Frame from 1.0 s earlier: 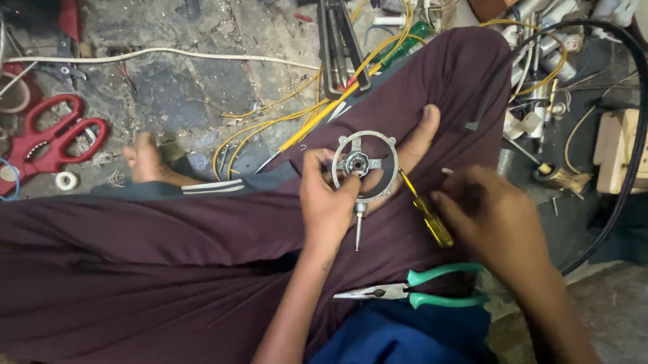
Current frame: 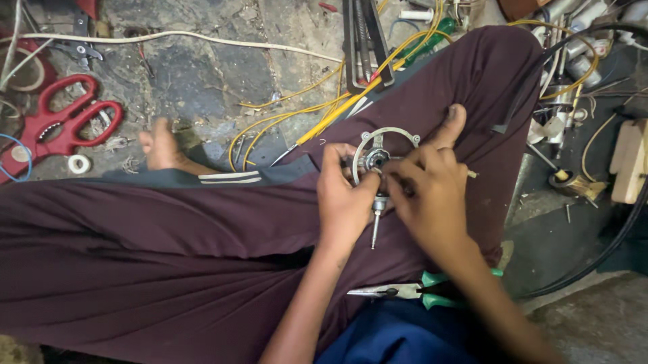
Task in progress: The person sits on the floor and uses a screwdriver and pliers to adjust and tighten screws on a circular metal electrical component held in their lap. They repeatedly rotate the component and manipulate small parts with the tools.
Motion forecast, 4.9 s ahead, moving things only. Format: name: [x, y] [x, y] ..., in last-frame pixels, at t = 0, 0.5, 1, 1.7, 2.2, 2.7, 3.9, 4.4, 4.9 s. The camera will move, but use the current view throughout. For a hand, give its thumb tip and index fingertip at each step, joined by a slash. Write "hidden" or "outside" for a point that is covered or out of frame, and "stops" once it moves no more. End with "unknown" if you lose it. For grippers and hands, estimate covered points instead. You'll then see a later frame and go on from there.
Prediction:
circular metal motor housing with shaft: [383, 164] [381, 164] [378, 163] [376, 163] [373, 164] [380, 161] [384, 142] [380, 134] [382, 134]
yellow-handled screwdriver: [442, 211] [440, 208] [416, 209] [411, 208] [408, 208] [408, 204] [416, 186] [417, 187] [410, 188]
left hand: [373, 173]/[358, 159] [373, 167]/[355, 156] [369, 169]/[359, 137] [368, 169]/[360, 140] [368, 168]/[358, 139] [359, 147]/[366, 152] [368, 129]/[376, 117] [366, 142]/[369, 122] [371, 142]/[370, 124]
right hand: [391, 186]/[391, 172] [452, 236]/[469, 215] [421, 228]/[422, 200] [414, 226]/[414, 194] [413, 226]/[410, 195] [410, 221]/[407, 187] [417, 187]/[408, 168] [416, 198]/[406, 168] [402, 191]/[398, 169]

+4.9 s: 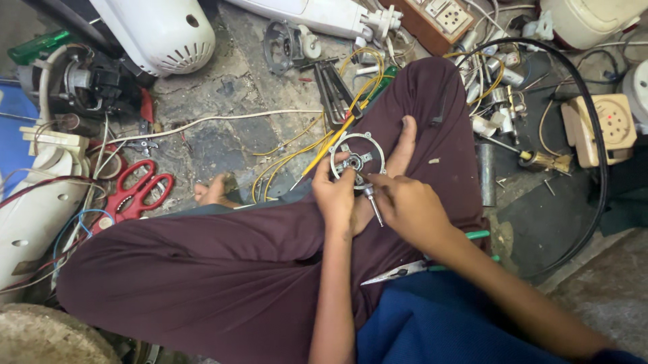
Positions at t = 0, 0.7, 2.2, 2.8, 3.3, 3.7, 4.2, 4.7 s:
circular metal motor housing with shaft: [357, 162] [376, 175] [366, 177] [368, 177] [366, 170] [371, 171] [366, 175] [365, 181]
yellow-handled screwdriver: [381, 187] hidden [394, 189] [386, 191] [388, 174] [393, 181] [390, 182] [394, 206]
left hand: [351, 169]/[347, 157] [379, 174]/[369, 180] [363, 184]/[345, 171] [361, 178]/[347, 164] [355, 170]/[345, 159] [365, 186]/[343, 159] [354, 182]/[350, 165] [359, 188]/[349, 170]
right hand: [378, 193]/[371, 178] [368, 146]/[372, 132] [399, 197]/[384, 180] [393, 200]/[378, 181] [382, 185]/[377, 178] [388, 186]/[381, 179] [388, 192]/[377, 184] [398, 212]/[385, 192]

